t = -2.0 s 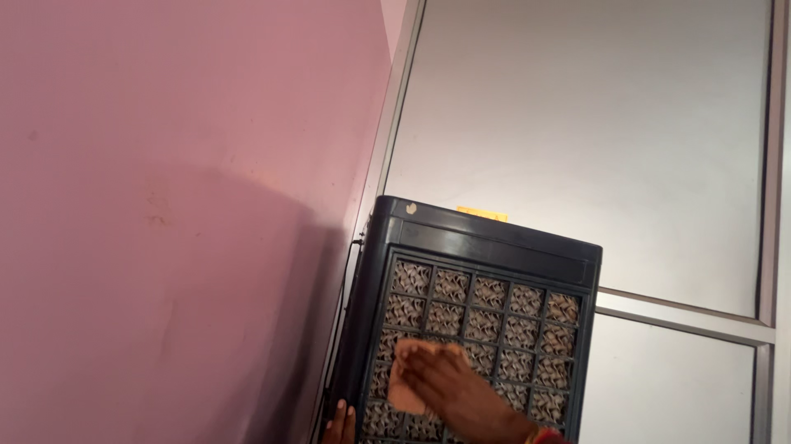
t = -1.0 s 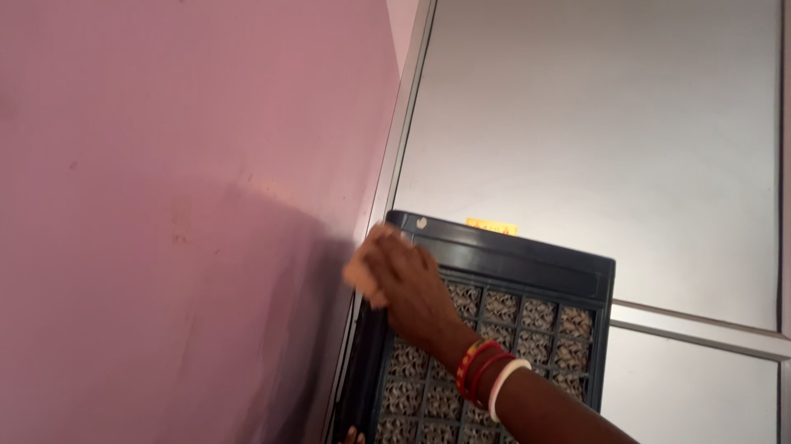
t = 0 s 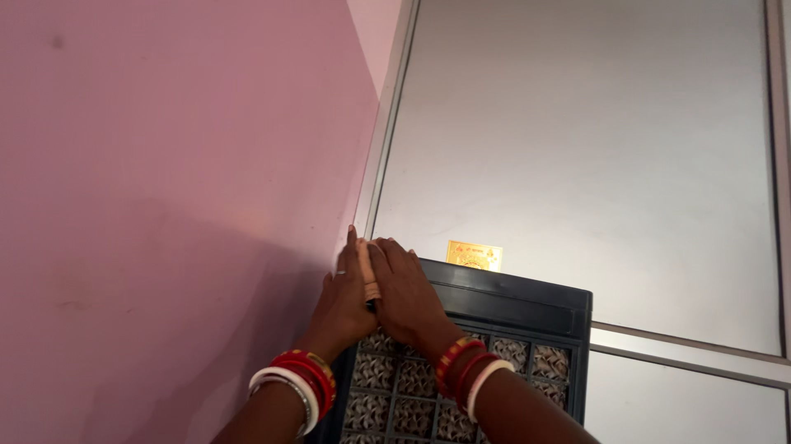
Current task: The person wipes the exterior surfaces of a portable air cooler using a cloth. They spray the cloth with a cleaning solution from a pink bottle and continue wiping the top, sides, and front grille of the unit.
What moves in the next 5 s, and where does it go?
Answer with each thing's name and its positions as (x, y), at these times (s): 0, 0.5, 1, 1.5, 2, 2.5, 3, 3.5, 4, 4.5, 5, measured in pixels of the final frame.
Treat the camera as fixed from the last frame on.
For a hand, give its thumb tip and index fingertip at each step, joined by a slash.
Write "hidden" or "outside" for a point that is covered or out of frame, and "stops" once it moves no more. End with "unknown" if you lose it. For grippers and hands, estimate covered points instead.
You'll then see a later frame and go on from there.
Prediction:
peach-orange cleaning cloth: (372, 271) (497, 297) (550, 294) (436, 280) (410, 289) (551, 317) (415, 285) (430, 292) (545, 306) (425, 288) (557, 313)
left hand: (390, 308)/(349, 226) (384, 330)/(369, 245) (377, 329)/(362, 248) (380, 332)/(367, 257) (379, 333)/(366, 259) (378, 334)/(366, 260) (378, 336)/(364, 262) (372, 334)/(360, 259) (378, 335)/(363, 252) (375, 336)/(362, 253) (490, 396)/(477, 308)
right hand: (373, 292)/(369, 241) (499, 318)/(501, 269) (550, 310)/(545, 268) (441, 302)/(419, 277) (404, 317)/(398, 298) (549, 336)/(539, 320) (392, 297)/(384, 255) (434, 312)/(430, 264) (542, 321)/(544, 281) (409, 311)/(401, 268) (551, 325)/(568, 293)

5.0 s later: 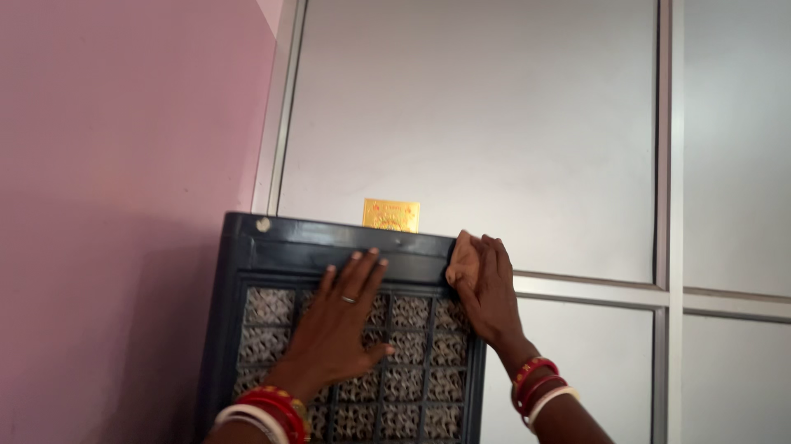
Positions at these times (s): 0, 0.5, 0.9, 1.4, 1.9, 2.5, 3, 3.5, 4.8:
peach-orange cleaning cloth: (465, 260) (465, 319) (468, 332) (478, 310) (342, 288) (404, 312) (391, 315) (376, 424) (426, 432)
left hand: (394, 353)/(381, 262) (397, 400)/(405, 312) (386, 400)/(399, 311) (310, 396)/(314, 306) (318, 421)/(312, 316) (325, 417)/(313, 311) (324, 421)/(313, 312) (311, 417)/(317, 309) (306, 417)/(315, 313)
right hand: (458, 272)/(476, 239) (457, 326)/(486, 309) (467, 343)/(495, 317) (469, 320)/(507, 308) (331, 322)/(340, 276) (390, 338)/(403, 296) (388, 349)/(383, 308) (382, 436)/(359, 406) outside/(415, 410)

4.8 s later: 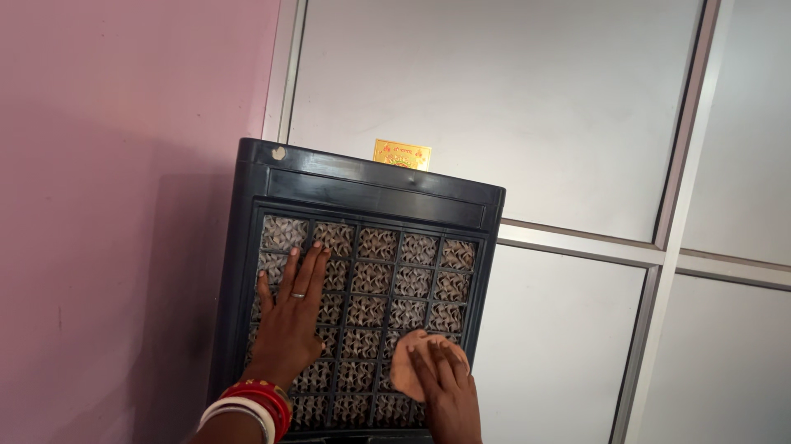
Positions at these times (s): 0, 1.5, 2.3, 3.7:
peach-orange cleaning cloth: (425, 364) (411, 269) (364, 260) (295, 264)
left hand: (316, 342)/(328, 248) (306, 336)/(327, 249) (292, 348)/(319, 262) (257, 375)/(261, 283)
right hand: (439, 380)/(417, 344) (414, 295)/(413, 255) (379, 290)/(359, 240) (310, 292)/(285, 251)

